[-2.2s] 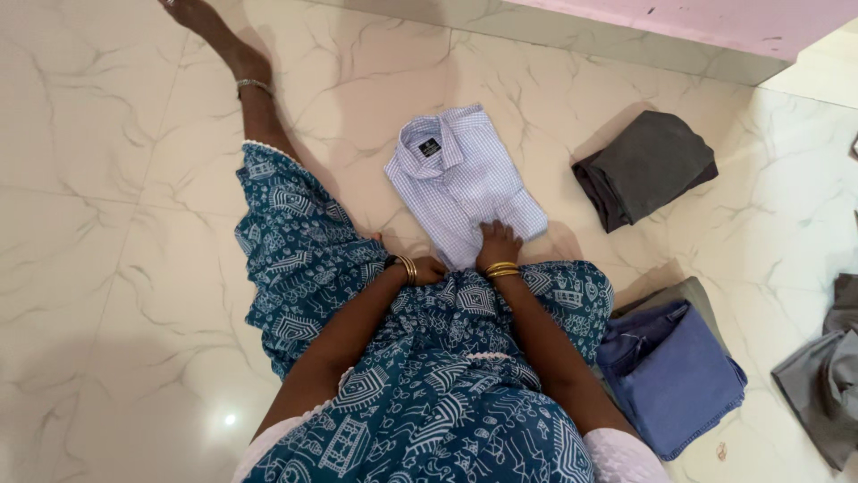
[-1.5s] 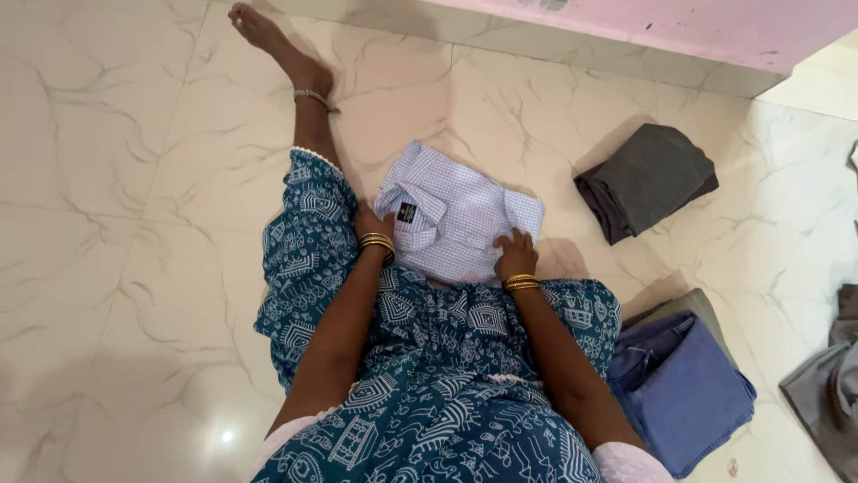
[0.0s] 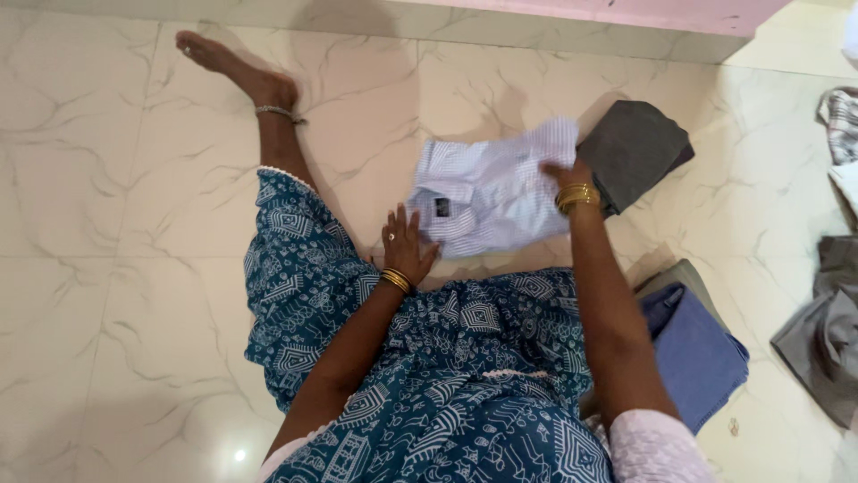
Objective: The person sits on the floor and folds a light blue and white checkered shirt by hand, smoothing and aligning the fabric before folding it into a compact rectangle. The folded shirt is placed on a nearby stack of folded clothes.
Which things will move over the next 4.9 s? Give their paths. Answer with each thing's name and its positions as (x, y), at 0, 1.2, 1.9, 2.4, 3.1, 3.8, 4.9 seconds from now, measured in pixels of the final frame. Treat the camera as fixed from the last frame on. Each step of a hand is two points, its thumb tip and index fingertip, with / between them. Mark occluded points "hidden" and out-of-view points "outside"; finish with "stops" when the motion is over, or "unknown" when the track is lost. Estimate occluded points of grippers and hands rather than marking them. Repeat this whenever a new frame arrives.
light blue checkered shirt: (493, 190) (452, 226) (447, 211) (452, 223) (706, 189) (651, 234) (639, 231)
left hand: (437, 245)/(414, 210) (393, 210)/(416, 220) (406, 229)/(395, 232) (402, 236)/(390, 226) (406, 238)/(391, 221) (425, 259)/(390, 216) (435, 272)/(393, 217)
right hand: (540, 164)/(554, 158) (459, 284)/(450, 265) (456, 229)/(469, 203) (483, 229)/(490, 232) (679, 230)/(703, 214) (572, 223)/(583, 206) (602, 266)/(618, 253)

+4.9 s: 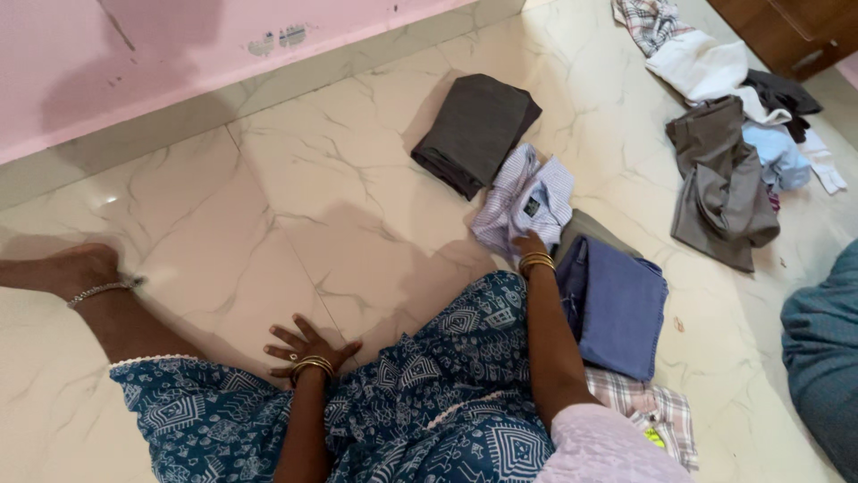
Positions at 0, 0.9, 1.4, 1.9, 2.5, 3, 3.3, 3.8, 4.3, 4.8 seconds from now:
light blue checkered shirt: (524, 201) (511, 191) (517, 197) (426, 260) (346, 288) (341, 295) (341, 300) (347, 283) (344, 290) (349, 293)
left hand: (362, 344)/(293, 314) (350, 337)/(291, 310) (355, 343)/(297, 313) (342, 331)/(300, 308) (310, 324)/(277, 312) (304, 324)/(293, 321) (310, 339)/(309, 330) (303, 303)/(281, 299) (308, 317)/(277, 301) (338, 322)/(297, 294)
right hand: (512, 247)/(520, 228) (574, 253)/(576, 246) (476, 250)/(484, 228) (363, 316)/(374, 279) (393, 266)/(411, 236) (391, 274)/(392, 261) (406, 288)/(394, 281) (387, 251)/(390, 236) (395, 253)/(408, 225) (375, 288)/(368, 257)

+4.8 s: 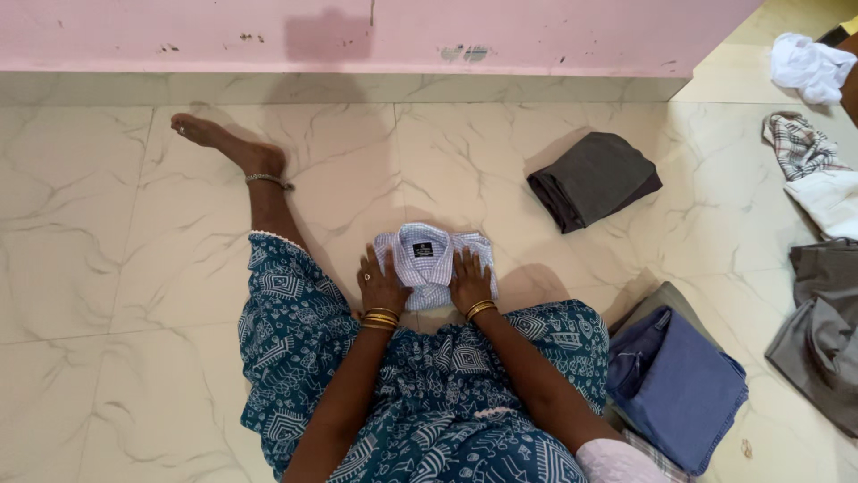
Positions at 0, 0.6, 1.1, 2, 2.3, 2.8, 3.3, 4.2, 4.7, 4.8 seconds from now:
light blue checkered shirt: (433, 268) (468, 263) (625, 253) (639, 258) (634, 224) stops
blue jeans: (677, 388) (677, 388) (677, 388) (677, 388) (677, 388) (677, 388) (677, 388) (678, 363) (683, 355) (698, 351)
left hand: (410, 291)/(389, 252) (381, 286)/(376, 270) (384, 282)/(381, 273) (386, 289)/(381, 280) stops
right hand: (451, 276)/(457, 247) (406, 301)/(415, 269) (565, 288)/(581, 273) (561, 287)/(562, 281) (582, 274)/(602, 269) (627, 332)/(684, 332) (603, 357)/(654, 340) (623, 350)/(637, 345) (638, 353)/(653, 344) (658, 345)/(674, 349)

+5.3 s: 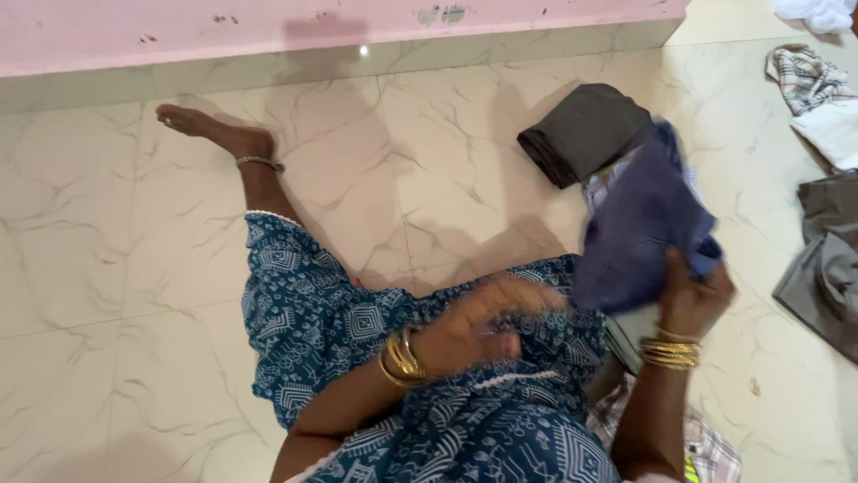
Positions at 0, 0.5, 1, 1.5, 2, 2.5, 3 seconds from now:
blue jeans: (646, 225) (434, 226) (429, 217) (399, 218) (373, 212) (405, 212) (410, 219)
left hand: (508, 347)/(528, 306) (408, 270)/(385, 239) (411, 273)/(376, 231) (359, 233)/(342, 229) (332, 236)/(319, 246) (331, 237)/(311, 237) (307, 239)/(287, 231)
right hand: (674, 253)/(682, 256) (469, 227)/(483, 217) (450, 244)/(467, 220) (425, 285)/(428, 249) (453, 262)/(452, 235) (525, 244)/(553, 230) (485, 253)/(500, 221)

